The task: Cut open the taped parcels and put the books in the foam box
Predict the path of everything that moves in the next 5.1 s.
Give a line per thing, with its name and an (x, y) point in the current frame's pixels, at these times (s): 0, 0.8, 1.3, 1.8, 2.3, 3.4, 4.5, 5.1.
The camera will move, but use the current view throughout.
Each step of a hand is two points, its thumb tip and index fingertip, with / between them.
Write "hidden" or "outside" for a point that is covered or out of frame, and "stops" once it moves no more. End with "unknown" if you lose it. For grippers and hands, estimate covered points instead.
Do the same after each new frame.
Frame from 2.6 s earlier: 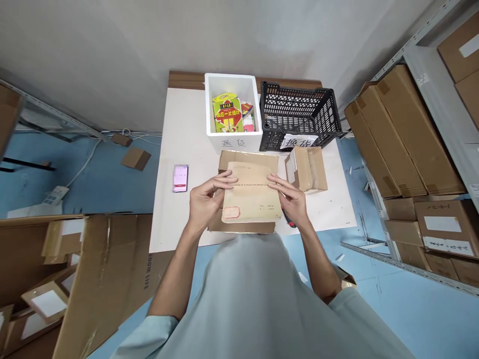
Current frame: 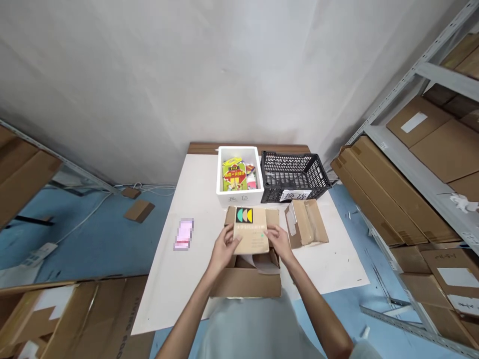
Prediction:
tan book with colorful semicircles: (251, 230) (240, 177) stops
open cardboard box with white padding: (249, 257) (249, 252) (249, 253) (268, 292) outside hidden hidden hidden
small taped cardboard parcel: (306, 223) (306, 223) (306, 223) (306, 223) (306, 223) (306, 223) (310, 232) (267, 266)
right hand: (264, 229)/(264, 226) (278, 262)/(279, 256) (271, 266)/(274, 257) (300, 338)/(302, 321) outside (343, 304)/(341, 299) (323, 256)/(317, 263) (291, 264)/(294, 278)

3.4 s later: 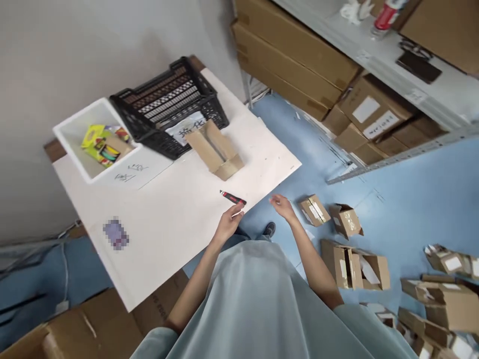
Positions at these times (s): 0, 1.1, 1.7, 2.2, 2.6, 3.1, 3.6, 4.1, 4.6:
small taped cardboard parcel: (214, 150) (205, 161) (187, 215) (188, 207) (195, 202) (187, 214) (164, 236) (164, 234) (178, 227)
left hand: (245, 211)/(244, 205) (144, 200)/(149, 190) (157, 229)/(162, 228) (159, 224)/(164, 221) (183, 214)/(180, 207) (166, 228)/(167, 230) (148, 255)/(153, 254) (143, 252)/(150, 248) (159, 256)/(160, 255)
right hand: (267, 199)/(269, 196) (216, 176)/(225, 184) (205, 201)/(216, 208) (210, 195)/(224, 203) (221, 187)/(232, 198) (206, 197)/(220, 207) (152, 236)/(166, 226) (165, 224)/(175, 216) (203, 224)/(211, 222)

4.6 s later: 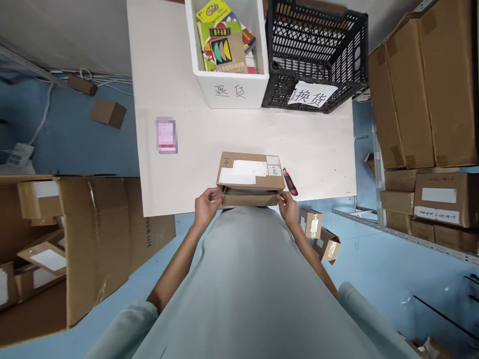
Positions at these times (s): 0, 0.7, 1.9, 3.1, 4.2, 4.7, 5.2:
red and black utility knife: (290, 182) (290, 182) hidden (270, 169) (238, 174) (274, 171) (297, 170)
left hand: (224, 194)/(220, 192) (228, 182)/(227, 180) (227, 175)/(227, 173) (224, 176)/(224, 171) stops
right hand: (278, 195)/(279, 195) (283, 181)/(279, 182) (285, 172)/(280, 175) (271, 175)/(265, 166) (246, 175)/(238, 174) (287, 174)/(279, 173) (298, 172)/(291, 171)

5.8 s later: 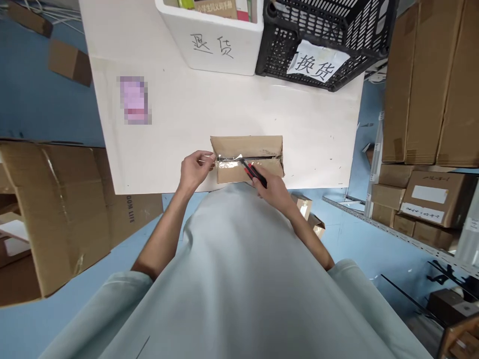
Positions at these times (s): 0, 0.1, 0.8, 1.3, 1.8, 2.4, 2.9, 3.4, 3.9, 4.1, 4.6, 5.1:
small taped cardboard parcel: (248, 159) (248, 159) (246, 159) (240, 161) (237, 160) (239, 159) (239, 159) (241, 150) (242, 161) (242, 155) (240, 133) (240, 141)
red and black utility knife: (254, 173) (239, 175) (216, 175) (239, 179) (288, 163) (279, 172) stops
left hand: (215, 156)/(214, 157) (217, 155)/(214, 158) (215, 157)/(215, 160) (204, 156)/(205, 158) (204, 153)/(204, 156) (203, 155)/(203, 155) (205, 154)/(205, 155) (207, 156)/(208, 155) (213, 176)/(211, 156) (219, 176)/(217, 159) (215, 147)/(211, 143) (206, 151)/(205, 150)
right hand: (256, 179)/(251, 163) (241, 180)/(235, 165) (221, 189)/(222, 173) (242, 187)/(246, 172) (288, 170)/(291, 159) (267, 155)/(266, 142) (262, 158)/(259, 146) (267, 122)/(273, 130) (270, 175)/(271, 164) (262, 180)/(264, 170) (268, 146)/(267, 153) (270, 155)/(268, 158)

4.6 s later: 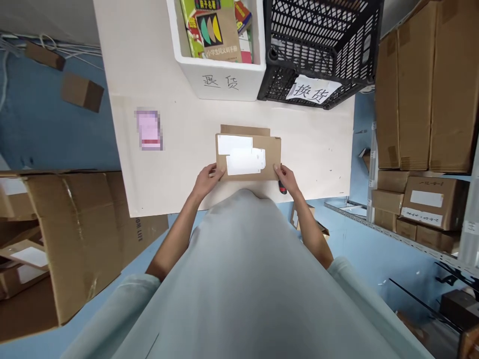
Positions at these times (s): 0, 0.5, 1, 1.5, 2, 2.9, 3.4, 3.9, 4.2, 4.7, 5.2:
small taped cardboard parcel: (248, 155) (249, 162) (247, 154) (249, 154) (244, 167) (238, 160) (240, 158) (243, 160) (241, 161) (250, 158) (246, 160)
red and black utility knife: (282, 185) (282, 185) (282, 181) (288, 164) (286, 177) (234, 164) (232, 162) (281, 162) (281, 162) (287, 174) (278, 164)
left hand: (226, 169)/(221, 164) (219, 174)/(216, 172) (218, 155)/(216, 153) (217, 158)/(217, 152) (212, 172)/(213, 165) (213, 164)/(216, 156) (211, 164)/(215, 157) (213, 160)/(212, 157) (214, 161)/(211, 157) (254, 164)/(249, 147) (275, 165)/(275, 155)
right hand: (274, 165)/(273, 170) (277, 173)/(274, 175) (278, 163)/(283, 166) (286, 159)/(282, 162) (280, 169)/(280, 173) (226, 168)/(227, 161) (231, 165)/(225, 160) (285, 166)/(282, 165) (291, 162)/(284, 161) (291, 175)/(287, 167) (282, 172)/(282, 157)

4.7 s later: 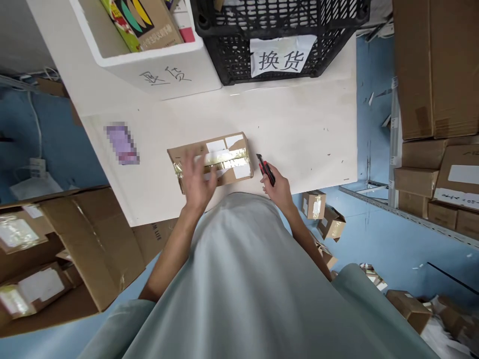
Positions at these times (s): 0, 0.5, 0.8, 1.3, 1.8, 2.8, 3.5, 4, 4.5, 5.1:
small taped cardboard parcel: (211, 162) (209, 164) (207, 165) (208, 165) (209, 162) (216, 163) (234, 165) (215, 178) (186, 192) (181, 188)
red and black utility knife: (266, 171) (251, 162) (249, 161) (252, 172) (251, 169) (261, 164) (271, 164) (232, 183) (185, 205) (161, 210)
left hand: (217, 168)/(208, 149) (244, 165)/(246, 151) (244, 163)/(246, 151) (242, 159)/(243, 141) (239, 158)/(245, 138) (242, 159)/(242, 136) (240, 168)/(243, 141) (196, 194)/(183, 161) (157, 182)/(156, 174) (156, 181)/(153, 173)
right hand: (265, 174)/(264, 163) (252, 172)/(254, 154) (247, 173)/(250, 153) (255, 183)/(258, 165) (253, 182)/(255, 165) (257, 167)/(257, 162) (269, 166)/(266, 160) (228, 190)/(227, 176) (185, 214)/(184, 191) (158, 219)/(162, 195)

